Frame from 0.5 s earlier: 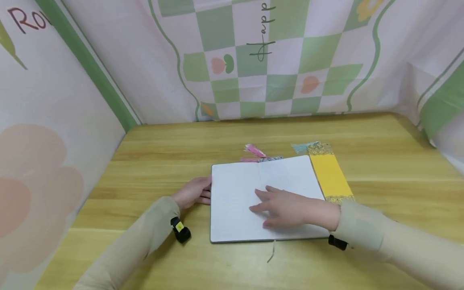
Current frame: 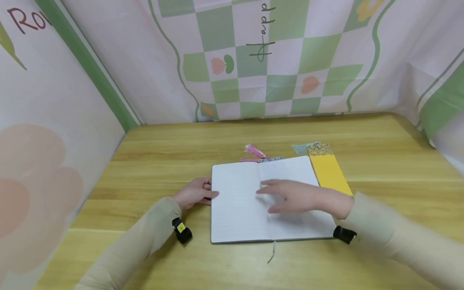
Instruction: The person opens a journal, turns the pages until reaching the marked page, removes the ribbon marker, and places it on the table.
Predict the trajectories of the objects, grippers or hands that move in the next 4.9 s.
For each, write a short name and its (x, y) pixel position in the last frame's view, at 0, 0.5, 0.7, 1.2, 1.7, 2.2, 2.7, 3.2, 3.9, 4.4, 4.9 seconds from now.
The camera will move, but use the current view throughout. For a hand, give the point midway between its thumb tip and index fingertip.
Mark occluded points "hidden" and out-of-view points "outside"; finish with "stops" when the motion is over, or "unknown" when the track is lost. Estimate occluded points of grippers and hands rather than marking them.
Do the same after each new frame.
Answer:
pale blue bookmark with tassel: (271, 160) (271, 160) (271, 160) (271, 160) (271, 160) (271, 160) (271, 160) (271, 160) (271, 160) (271, 160) (281, 195)
right hand: (273, 202) (293, 175) (297, 173) (298, 172) (298, 173) (299, 179) (298, 194) (287, 178) (258, 221) (265, 204) (285, 169)

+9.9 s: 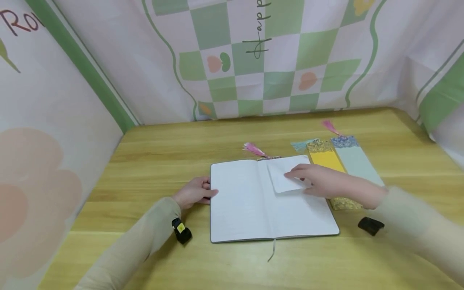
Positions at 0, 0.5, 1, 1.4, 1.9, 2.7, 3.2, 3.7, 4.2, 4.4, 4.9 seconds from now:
right hand: (303, 184) (299, 176) (282, 171) (267, 200) (268, 214) (294, 177) (298, 169) (299, 172) (298, 175) (298, 177) (298, 187)

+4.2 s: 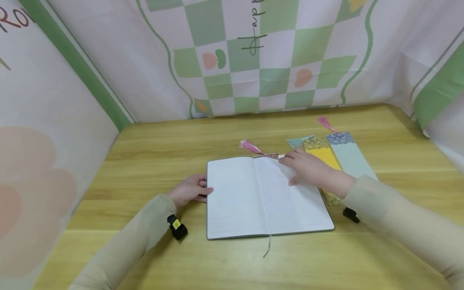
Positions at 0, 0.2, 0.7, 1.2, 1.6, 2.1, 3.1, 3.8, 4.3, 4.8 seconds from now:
red bookmark with tassel: (268, 156) (268, 156) (268, 156) (268, 156) (268, 156) (268, 156) (277, 193) (305, 189) (375, 148) (394, 158)
right hand: (293, 172) (294, 174) (293, 183) (272, 184) (257, 213) (263, 193) (283, 165) (303, 149) (384, 112) (402, 127)

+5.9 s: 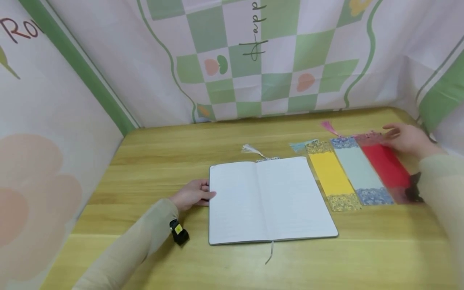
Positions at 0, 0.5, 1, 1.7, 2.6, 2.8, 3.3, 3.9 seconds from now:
right hand: (392, 135) (329, 150) (303, 171) (303, 172) (305, 171) (305, 172) (305, 173) (266, 206)

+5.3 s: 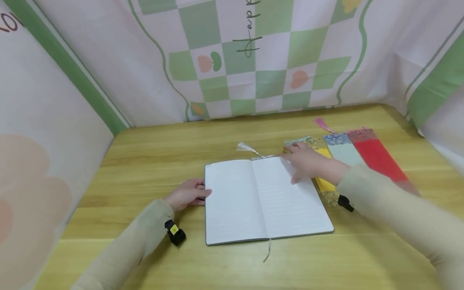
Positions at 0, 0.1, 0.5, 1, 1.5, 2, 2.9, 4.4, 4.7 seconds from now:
right hand: (294, 168) (293, 170) (290, 181) (267, 193) (261, 219) (288, 176) (294, 170) (270, 204) (286, 176)

